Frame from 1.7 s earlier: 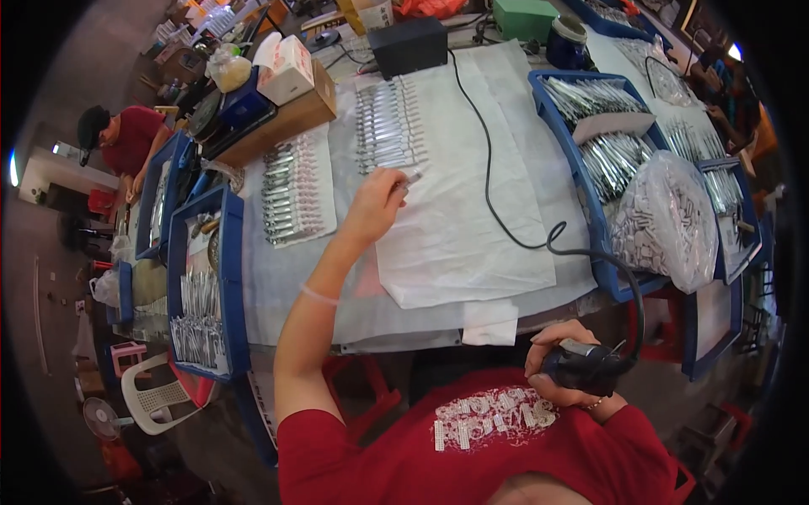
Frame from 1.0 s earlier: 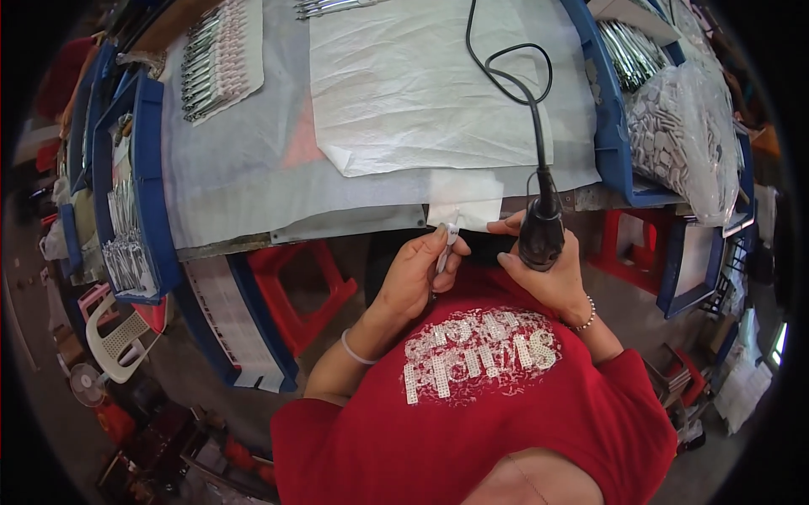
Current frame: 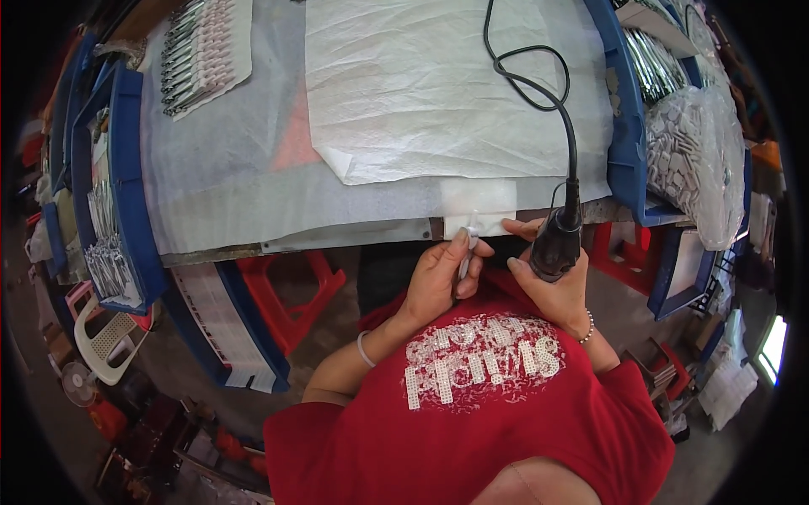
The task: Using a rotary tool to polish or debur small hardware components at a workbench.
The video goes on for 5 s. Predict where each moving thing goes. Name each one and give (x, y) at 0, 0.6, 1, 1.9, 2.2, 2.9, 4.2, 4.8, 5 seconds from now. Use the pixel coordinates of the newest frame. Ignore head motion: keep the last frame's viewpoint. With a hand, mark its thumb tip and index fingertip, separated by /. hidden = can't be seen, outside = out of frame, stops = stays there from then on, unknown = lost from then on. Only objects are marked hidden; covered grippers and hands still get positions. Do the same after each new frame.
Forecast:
black and blue corded rotary tool: (556, 245) (548, 244) (551, 250) (565, 330) (543, 321) (515, 315) (534, 318) (521, 310) (519, 319)
slim metal component with white tip: (466, 255) (470, 252) (470, 252) (476, 241) (479, 242) stops
left hand: (461, 234)/(490, 256) (459, 231)/(488, 254) (456, 230)/(485, 256) (483, 245)/(498, 256) stops
right hand: (514, 265)/(523, 229) (506, 261)/(519, 225) (506, 265)/(519, 229) (543, 379)/(589, 309) (517, 375)/(548, 304) (486, 343)/(510, 310) (497, 358)/(533, 302) (486, 349)/(515, 292) (480, 348)/(509, 299)

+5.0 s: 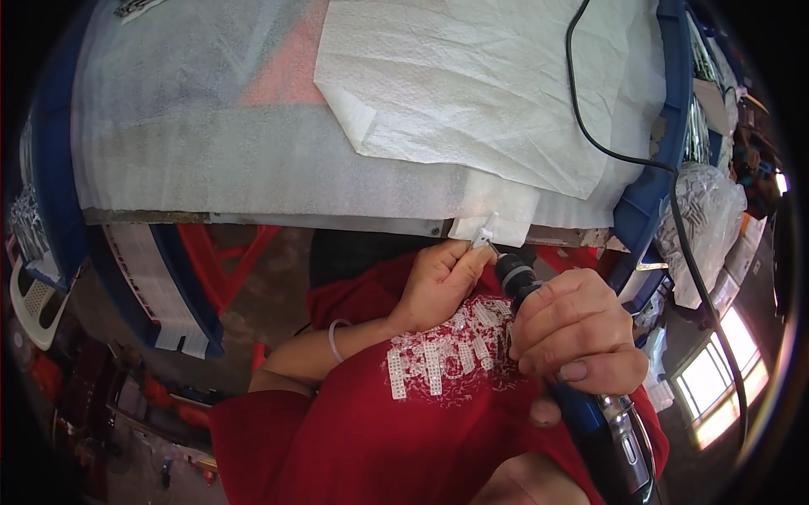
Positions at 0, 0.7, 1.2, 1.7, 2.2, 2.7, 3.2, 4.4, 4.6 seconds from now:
black and blue corded rotary tool: (575, 394) (570, 397) (575, 402) (577, 395) (613, 395) (635, 363) (637, 347) (610, 385) (586, 382)
slim metal component with white tip: (479, 242) (479, 243) (480, 241) (478, 240) (479, 240) (328, 160) hidden hidden hidden
left hand: (485, 251)/(493, 264) (485, 249)/(485, 273) (486, 248)/(486, 274) (484, 248)/(493, 264) (483, 245)/(493, 263) (307, 193)/(327, 123) unknown
right hand: (523, 410)/(571, 373) (518, 418)/(570, 384) (521, 423)/(578, 386) (523, 416)/(579, 377) (557, 406)/(631, 357) (577, 365)/(627, 310) (586, 342)/(639, 290) (549, 377)/(613, 344) (539, 392)/(589, 355)

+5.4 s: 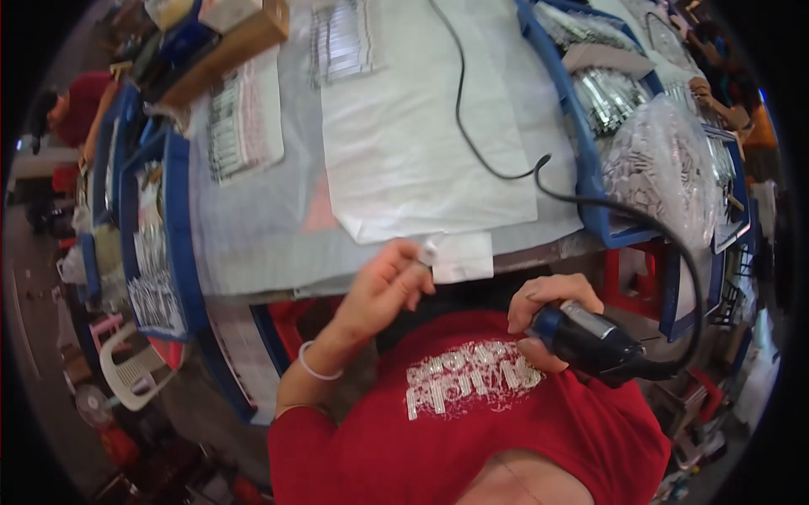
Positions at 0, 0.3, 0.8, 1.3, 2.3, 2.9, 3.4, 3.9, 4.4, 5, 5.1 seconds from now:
black and blue corded rotary tool: (584, 341) (553, 315) (509, 277) (536, 300) (474, 326) (461, 322) (459, 325) (472, 320) stops
slim metal component with white tip: (421, 259) (458, 302) (458, 292) (465, 286) stops
left hand: (420, 268)/(426, 259) (453, 289)/(479, 305) (449, 279)/(472, 298) (469, 291)/(483, 296) stops
right hand: (514, 341)/(532, 294) (490, 327)/(501, 279) (478, 304)/(482, 268) (505, 323)/(525, 258) (452, 365)/(466, 323) (449, 338)/(457, 318) (440, 356)/(452, 316) (453, 357)/(468, 312) (452, 343)/(466, 309) (451, 358)/(463, 310) (451, 358)/(464, 311)

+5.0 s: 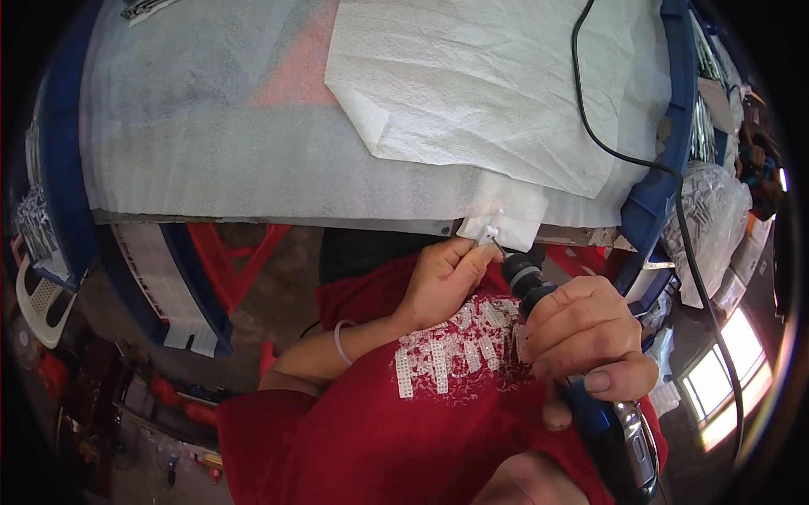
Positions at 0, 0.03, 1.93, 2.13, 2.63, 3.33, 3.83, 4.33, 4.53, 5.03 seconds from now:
black and blue corded rotary tool: (584, 389) (584, 389) (629, 393) (652, 365) (644, 345) (643, 286) (629, 309) (606, 342) stops
slim metal component with white tip: (484, 239) (484, 239) (483, 232) (485, 264) hidden hidden hidden hidden hidden hidden
left hand: (487, 249)/(496, 262) (487, 250)/(496, 262) (483, 244)/(496, 258) (479, 276)/(496, 276) unknown
right hand: (534, 421)/(589, 384) (534, 421)/(589, 384) (575, 404)/(645, 348) (605, 369)/(641, 287) (582, 348)/(622, 288) (578, 284)/(615, 228) (570, 313)/(606, 252) (547, 343)/(593, 306) (560, 342)/(603, 308) (560, 344)/(602, 314)

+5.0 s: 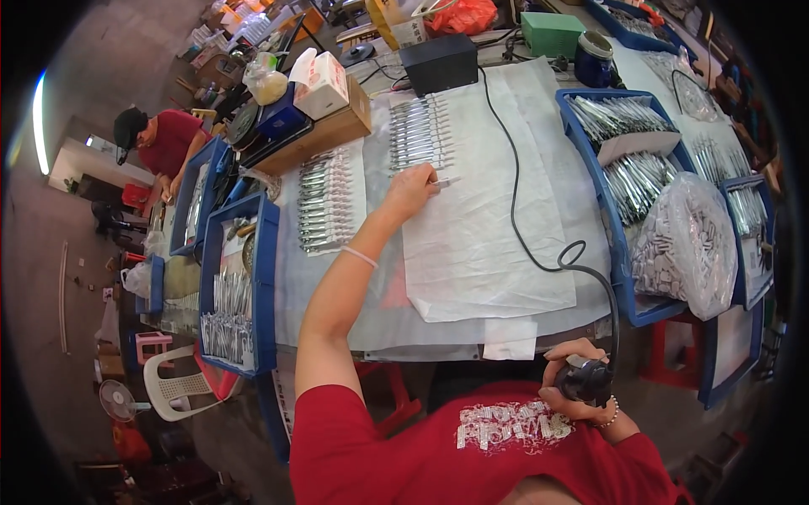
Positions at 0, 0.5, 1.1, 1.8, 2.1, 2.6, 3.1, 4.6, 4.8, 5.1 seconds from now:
black and blue corded rotary tool: (584, 380) (596, 399) (555, 361) (557, 350) (560, 360) (566, 365) (548, 329) (511, 389) (507, 388) (499, 387)
slim metal component with white tip: (434, 186) (486, 344) (501, 372) (505, 366) (505, 367) (507, 362) (510, 362) stops
left hand: (437, 188)/(433, 182) (484, 346)/(490, 341) (496, 355)/(514, 369) (499, 353)/(519, 368) (499, 355)/(519, 369) (515, 367)/(526, 371) (515, 365)/(527, 372) (517, 366)/(527, 371) (518, 367)/(527, 373) (520, 369)/(529, 377)
right hand: (541, 391)/(551, 358) (535, 408)/(549, 370) (527, 381)/(534, 354) (530, 371)/(538, 344) (526, 377)/(534, 350) (528, 382)/(536, 340) (516, 358)/(516, 327) (494, 418)/(507, 383) (490, 413)/(503, 383) (486, 403)/(498, 383)

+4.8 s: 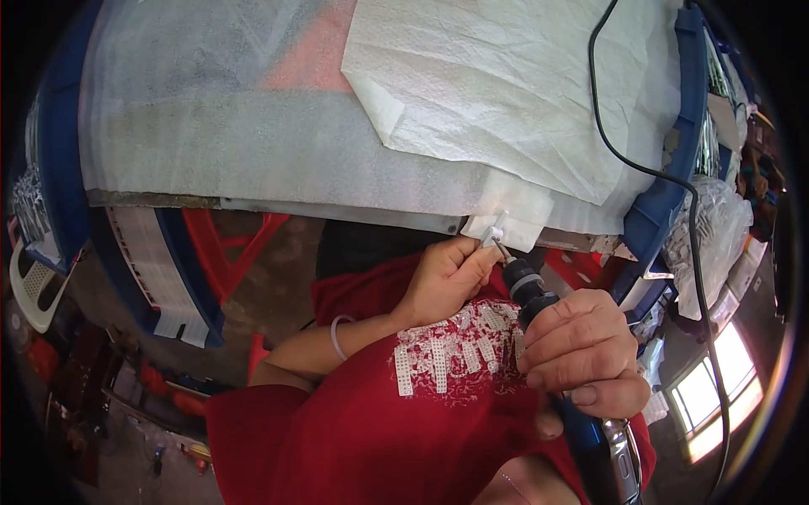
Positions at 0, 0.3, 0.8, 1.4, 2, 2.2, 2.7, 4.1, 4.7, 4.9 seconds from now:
black and blue corded rotary tool: (579, 398) (569, 395) (571, 399) (584, 400) (578, 393) (580, 394) (583, 395) (599, 400) (594, 402) (588, 414)
right hand: (529, 420)/(581, 396) (532, 410)/(572, 390) (528, 416)/(572, 387) (537, 427)/(598, 394) (535, 422)/(583, 381) (538, 424)/(587, 380) (535, 422)/(597, 386) (544, 418)/(605, 375) (533, 406)/(597, 375) (534, 424)/(591, 382)

